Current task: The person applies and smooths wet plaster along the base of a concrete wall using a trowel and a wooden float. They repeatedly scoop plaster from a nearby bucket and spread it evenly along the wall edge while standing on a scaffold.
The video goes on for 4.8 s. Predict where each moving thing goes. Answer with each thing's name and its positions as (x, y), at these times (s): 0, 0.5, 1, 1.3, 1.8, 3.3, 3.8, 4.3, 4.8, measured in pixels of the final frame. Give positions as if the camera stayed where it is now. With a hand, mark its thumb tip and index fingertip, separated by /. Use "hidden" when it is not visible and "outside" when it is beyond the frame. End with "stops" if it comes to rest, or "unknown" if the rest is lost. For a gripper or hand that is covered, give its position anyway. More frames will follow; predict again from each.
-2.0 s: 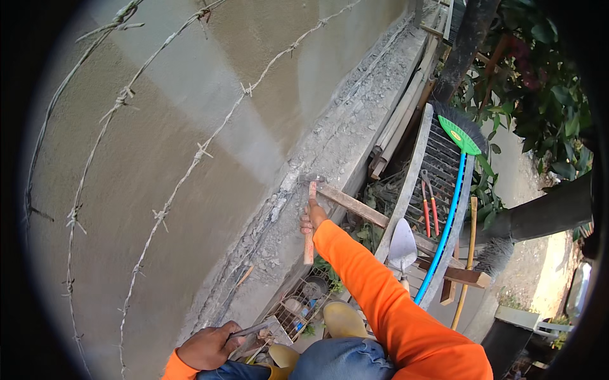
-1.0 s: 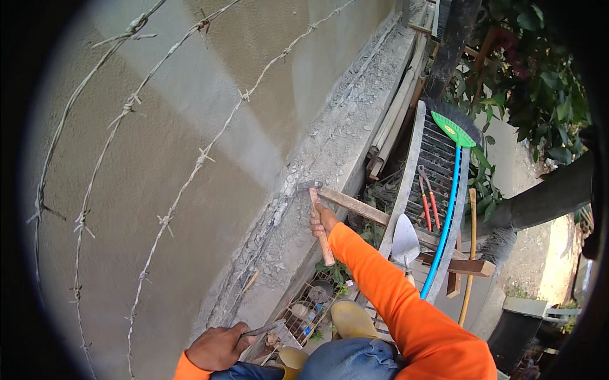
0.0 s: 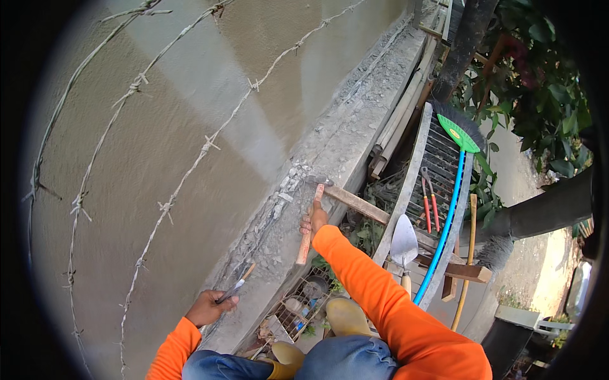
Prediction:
wooden-handled hammer: (313, 213) (318, 229) (312, 241) (309, 208) (313, 190) (314, 194) (320, 196) (322, 203) (336, 216)
steel chisel: (227, 294) (236, 276) (229, 272) (237, 275) (230, 273) (231, 275) (228, 272) (243, 275) (241, 267)
left hand: (237, 301)/(232, 308) (239, 286)/(233, 271) (239, 277)/(233, 276) (243, 280)/(238, 280) (239, 277)/(233, 277) (236, 277)/(232, 275) (236, 275)/(232, 272) (248, 281)/(242, 278) (243, 272)/(238, 270)
right hand: (314, 200)/(309, 214) (315, 215)/(314, 230) (310, 229)/(309, 244) (311, 191)/(305, 206) (331, 175)/(319, 182) (318, 180)/(309, 191) (322, 182)/(313, 193) (322, 189)/(317, 201) (324, 215)/(332, 224)

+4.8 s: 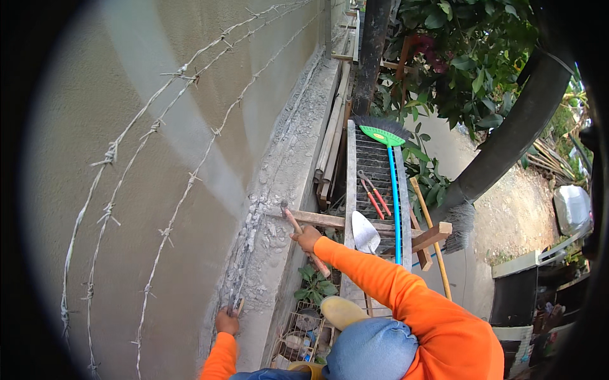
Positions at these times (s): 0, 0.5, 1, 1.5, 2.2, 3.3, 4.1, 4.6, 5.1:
wooden-handled hammer: (300, 233) (334, 208) (288, 198) (289, 201) (297, 187) (290, 204) (296, 188) (297, 185) (300, 179)
steel chisel: (231, 306) (222, 315) (186, 343) (175, 340) stops
left hand: (235, 310)/(230, 310) (229, 320)/(231, 319) (196, 341)/(183, 330) (178, 338)/(169, 336) stops
right hand: (290, 235)/(299, 241) (328, 211)/(328, 219) (282, 194)/(276, 200) (282, 199)/(280, 206) (291, 190)/(293, 194) (287, 207)/(288, 213) (289, 187)/(290, 194) (289, 184)/(287, 191) (294, 177)/(294, 183)

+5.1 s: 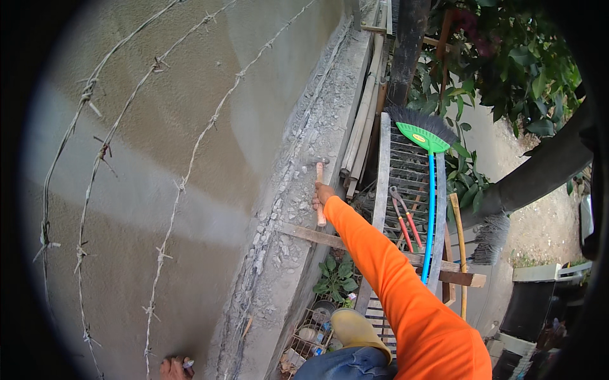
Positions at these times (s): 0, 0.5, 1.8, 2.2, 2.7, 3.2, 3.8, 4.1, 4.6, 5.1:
wooden-handled hammer: (320, 187) (315, 202) (318, 234) (307, 229) (306, 232) (306, 232) (294, 184) (318, 173) (311, 179) (311, 180)
steel chisel: (187, 365) (186, 366) (188, 368) (187, 367) (185, 366) (214, 345) (231, 346) (224, 351) (212, 370) (213, 365)
left hand: (187, 360)/(180, 359) (187, 359)/(181, 361) (187, 359)/(181, 359) (186, 360)/(180, 360) (190, 359)/(182, 357) (211, 353)/(202, 350) (234, 355)/(226, 352) (227, 358)/(222, 348) (218, 378)/(216, 372) (221, 372)/(217, 372)
right hand: (314, 183)/(313, 189) (310, 202)/(309, 209) (311, 234)/(314, 238) (299, 239)/(306, 241) (389, 243)/(395, 242) (363, 244)/(363, 238) (305, 195)/(307, 187) (326, 185)/(330, 183) (309, 188)/(313, 194) (313, 187)/(319, 194)

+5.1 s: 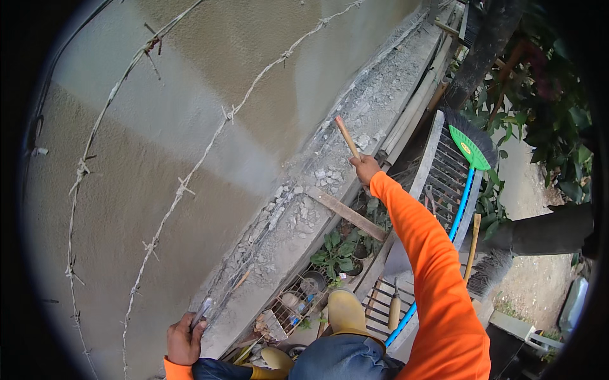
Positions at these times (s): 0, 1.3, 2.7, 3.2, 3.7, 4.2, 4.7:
wooden-handled hammer: (354, 151) (348, 171) (437, 237) (354, 209) (310, 207) (410, 221) (406, 226)
steel chisel: (199, 315) (238, 337) (239, 265) (238, 273) (243, 280) (237, 277) (222, 263)
left hand: (205, 325)/(201, 323) (231, 344)/(234, 335) (240, 278)/(235, 267) (240, 276)/(233, 279) (246, 284)/(237, 287) (242, 280)/(236, 283) (227, 269)/(227, 272)
right hand: (352, 159)/(356, 167) (349, 182)/(354, 190) (433, 249)/(443, 249) (354, 223)/(357, 233) (309, 209)/(310, 221) (407, 237)/(417, 238) (407, 236)/(413, 232)

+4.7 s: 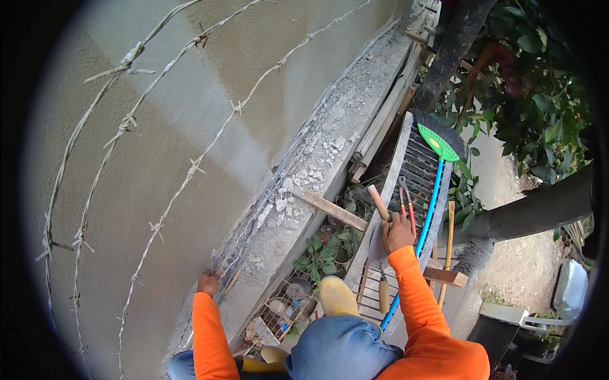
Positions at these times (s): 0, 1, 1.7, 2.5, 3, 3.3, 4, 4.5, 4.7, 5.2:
wooden-handled hammer: (384, 214) (389, 228) stops
steel chisel: (212, 265) (222, 274) (220, 266) (219, 262) (223, 261) (227, 263) (218, 265) (214, 262) stops
red-handled pincers: (406, 205) (406, 205) (406, 205) (406, 205) (406, 205) (406, 205) (406, 205) (407, 203) (409, 196) (283, 224)
right hand: (386, 223)/(392, 220) (298, 158)/(292, 170) (281, 173)/(284, 176) (264, 214)/(271, 206) (271, 218)/(277, 209) (272, 211)/(276, 209) (322, 205)/(325, 198) (403, 219)/(414, 211) (404, 208)/(407, 211) (282, 237)/(287, 228)

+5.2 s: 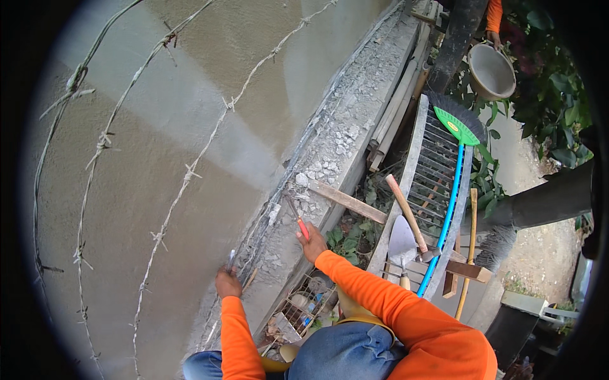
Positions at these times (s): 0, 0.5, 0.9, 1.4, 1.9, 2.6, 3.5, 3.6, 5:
steel chisel: (230, 262) (230, 262) (229, 263) (214, 271) (237, 276) (252, 296) (232, 302) (230, 303) (246, 303)
red-handled pincers: (299, 220) (297, 218) (324, 263) (296, 231) (307, 219) (309, 221) (333, 223) (332, 222) (347, 168)
loose barbed wire strand: hidden (262, 217) (262, 217) (241, 232) (238, 293) (253, 280) (247, 278) (245, 275) (292, 234)
left hand: (233, 268)/(228, 269) (233, 269)/(228, 269) (229, 271)/(224, 268) (219, 276)/(216, 274) (247, 266)/(244, 259) (259, 303)/(251, 291) (231, 315)/(229, 305) (230, 316)/(228, 306) (240, 309)/(241, 307)
right hand: (298, 233)/(303, 224) (296, 232)/(302, 221) (323, 273)/(323, 270) (299, 242)/(304, 237) (311, 230)/(312, 228) (311, 233)/(313, 229) (328, 236)/(330, 234) (327, 235)/(329, 234) (340, 173)/(340, 180)

